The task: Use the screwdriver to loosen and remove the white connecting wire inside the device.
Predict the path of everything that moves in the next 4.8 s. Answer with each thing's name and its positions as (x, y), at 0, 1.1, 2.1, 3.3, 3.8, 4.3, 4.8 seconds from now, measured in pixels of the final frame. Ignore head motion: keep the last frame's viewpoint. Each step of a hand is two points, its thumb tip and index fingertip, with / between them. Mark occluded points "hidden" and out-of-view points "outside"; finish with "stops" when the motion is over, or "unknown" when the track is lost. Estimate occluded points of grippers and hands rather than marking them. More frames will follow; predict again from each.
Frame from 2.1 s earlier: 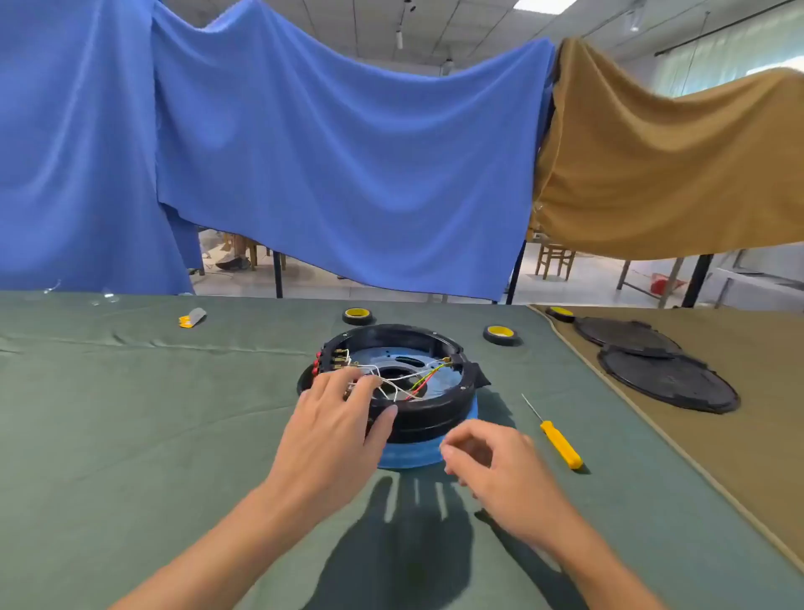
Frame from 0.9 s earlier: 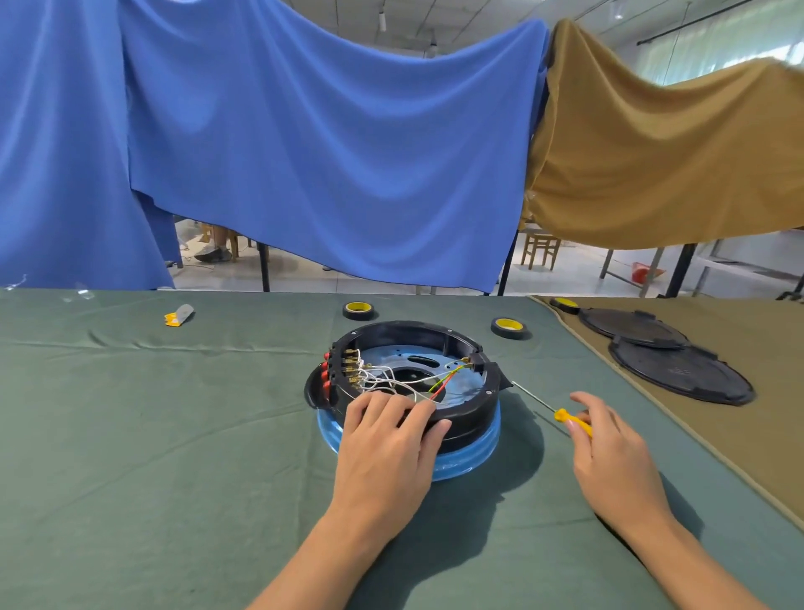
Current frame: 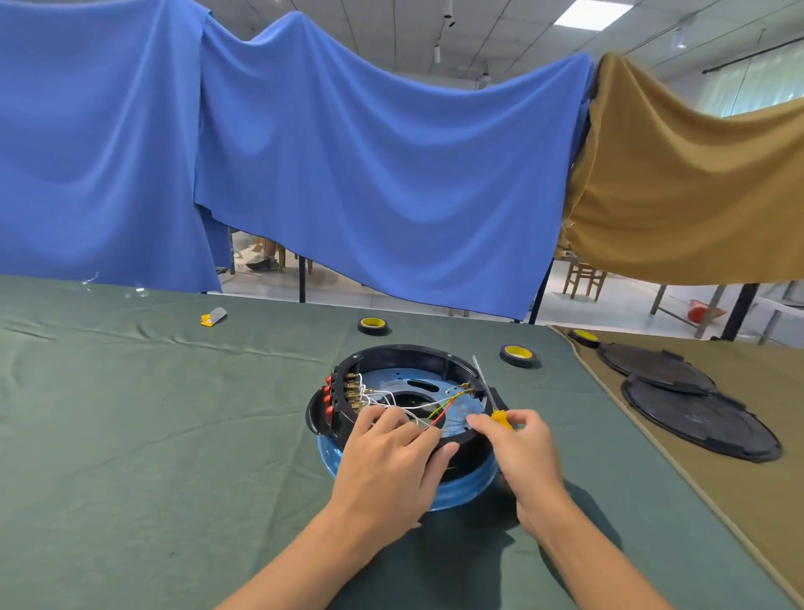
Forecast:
yellow-handled screwdriver: (498, 413) (486, 388) (475, 397) (478, 375) (477, 371) (477, 369) (469, 371)
round black and blue appliance: (407, 423) (418, 439) (410, 504) (401, 523) stops
left hand: (449, 435)/(426, 451) (350, 401)/(350, 364) (373, 396)/(359, 403) (416, 403)/(415, 388) (419, 401)/(430, 380) stops
right hand: (466, 416)/(491, 416) (484, 389)/(486, 391) (476, 394)/(470, 394) (478, 357)/(494, 384) (479, 354)/(496, 376) (481, 350)/(500, 372) (470, 353)/(489, 379)

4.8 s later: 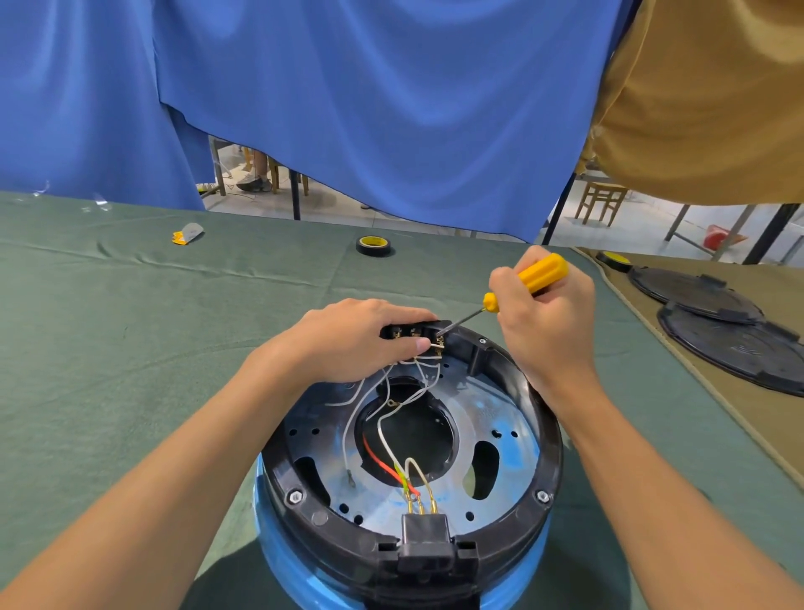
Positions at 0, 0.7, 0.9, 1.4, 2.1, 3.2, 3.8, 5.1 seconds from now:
yellow-handled screwdriver: (504, 296) (513, 299) (508, 299) (510, 304) (512, 299) (516, 310) (522, 322) (524, 336)
left hand: (431, 331)/(443, 308) (430, 333)/(443, 308) (430, 332)/(443, 308) (430, 332)/(443, 309) (430, 332)/(443, 308) (430, 332)/(443, 310) (434, 320)/(440, 322) (416, 312)/(436, 311)
right hand: (500, 273)/(523, 307) (510, 275)/(540, 307) (506, 276)/(536, 308) (508, 284)/(538, 300) (509, 278)/(538, 304) (504, 294)/(536, 279) (497, 323)/(478, 328) (511, 335)/(480, 326)

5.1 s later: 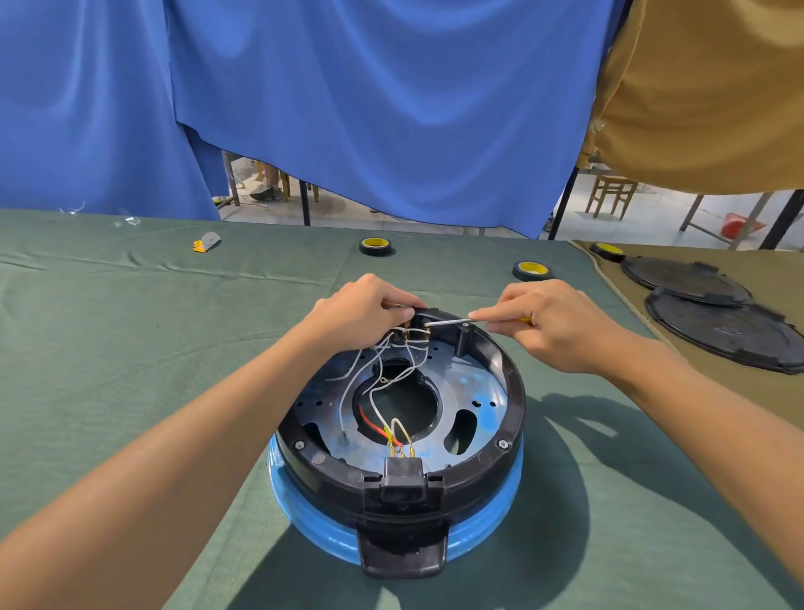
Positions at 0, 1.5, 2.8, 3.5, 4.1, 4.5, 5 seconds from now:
yellow-handled screwdriver: (502, 319) (481, 292) (497, 300) (471, 311) (476, 306) (469, 299) (458, 280)
left hand: (408, 302)/(426, 301) (408, 302)/(427, 302) (409, 303)/(429, 301) (381, 309)/(402, 294) (396, 304)/(406, 308) stops
right hand: (492, 319)/(463, 313) (470, 289)/(465, 304) (480, 300)/(464, 310) (454, 317)/(444, 317) (465, 311)/(444, 306) (454, 295)/(426, 294) (459, 288)/(440, 289)

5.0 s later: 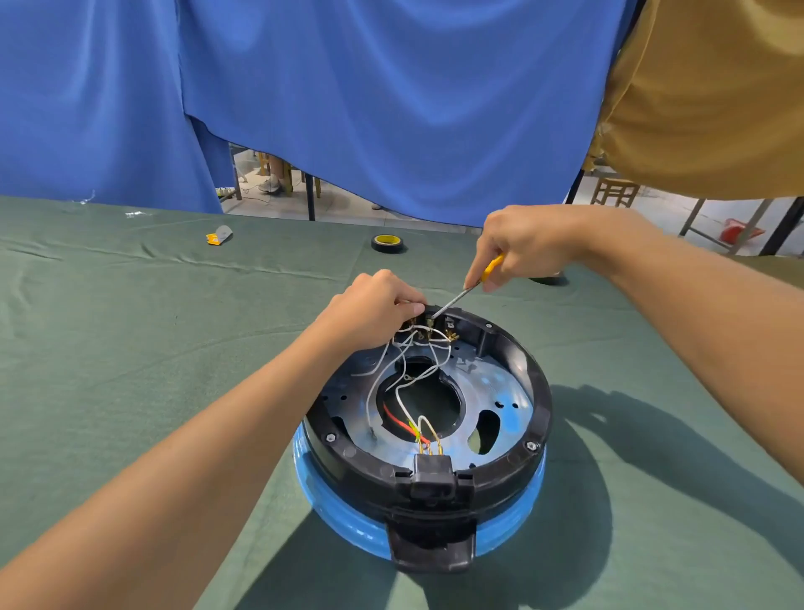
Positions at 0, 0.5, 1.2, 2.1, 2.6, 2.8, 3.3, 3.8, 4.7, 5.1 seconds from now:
yellow-handled screwdriver: (480, 278) (527, 310) (548, 312) (541, 299) (536, 300) (536, 303) (508, 295) (533, 302) (544, 311) (537, 318)
round black and blue appliance: (423, 433) (415, 434) (400, 431) (401, 431) (402, 429) (402, 429) (402, 429) (402, 429) (401, 426) (399, 434)
left hand: (419, 299)/(431, 306) (426, 301)/(428, 309) (456, 325)/(431, 302) (478, 377)/(476, 305) (479, 378)/(476, 307) (477, 379)/(475, 307) (480, 377)/(474, 308) (478, 377)/(475, 307) (478, 375)/(476, 311) (473, 322)/(487, 331)
right hand: (482, 286)/(462, 287) (502, 313)/(499, 322) (539, 288)/(573, 274) (550, 275)/(538, 268) (545, 281)/(518, 284) (545, 283)/(516, 286) (491, 279)/(486, 292) (544, 280)/(515, 288) (551, 288)/(522, 294) (540, 292)/(521, 305)

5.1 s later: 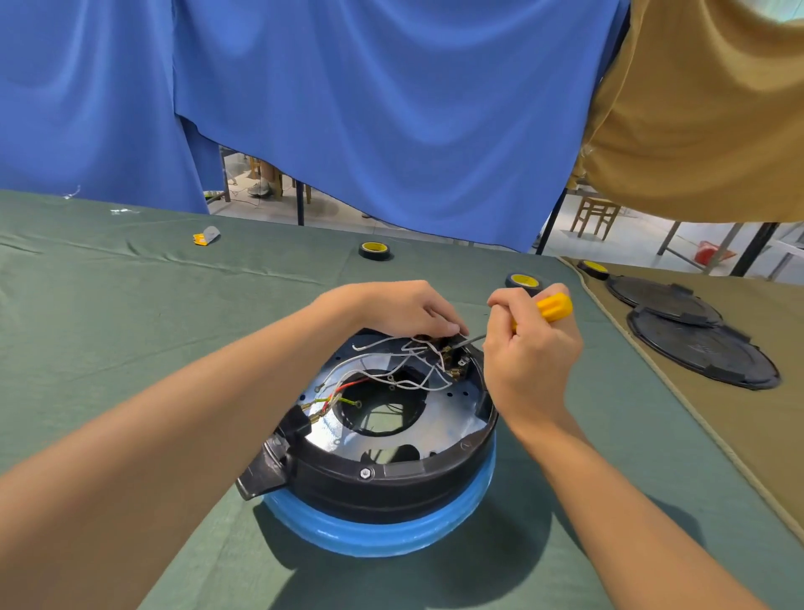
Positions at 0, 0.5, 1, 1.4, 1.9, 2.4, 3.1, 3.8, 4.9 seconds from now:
yellow-handled screwdriver: (511, 325) (505, 321) (514, 318) (500, 296) (500, 292) (499, 314) (495, 323) (505, 308) (504, 310)
right hand: (514, 300)/(496, 312) (502, 292)/(487, 307) (531, 299)/(504, 302) (499, 277)/(479, 291) (501, 275)/(479, 285) (491, 293)/(481, 308) (483, 290)/(481, 316) (514, 288)/(486, 297) (510, 287)/(487, 299)

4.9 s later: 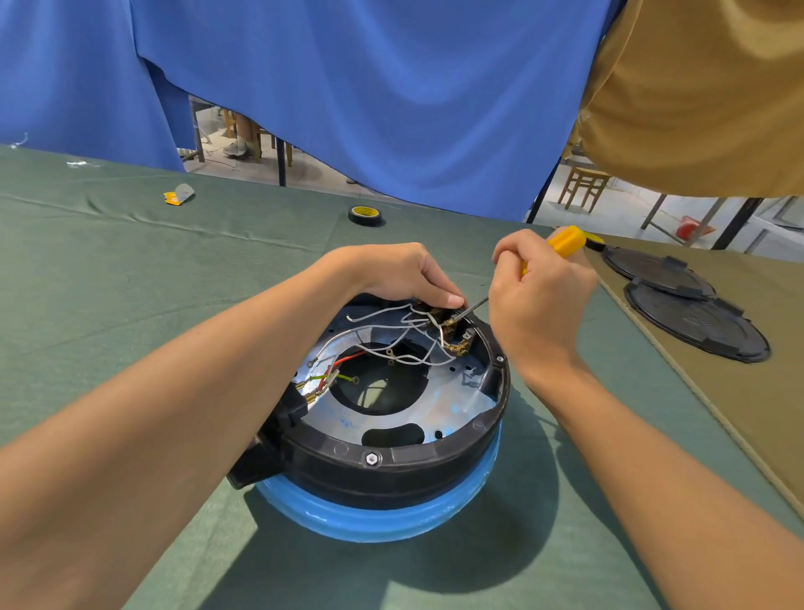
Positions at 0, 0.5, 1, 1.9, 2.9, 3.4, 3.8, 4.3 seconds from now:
yellow-handled screwdriver: (515, 279) (517, 294) (519, 286) (528, 291) (524, 303) (515, 280) (517, 277) (525, 279)
right hand: (523, 254)/(497, 267) (545, 279)/(508, 276) (525, 260)/(500, 274) (544, 268)/(512, 272) (546, 283)/(514, 279) (518, 256)/(493, 267) (520, 250)/(495, 262) (533, 257)/(506, 266)

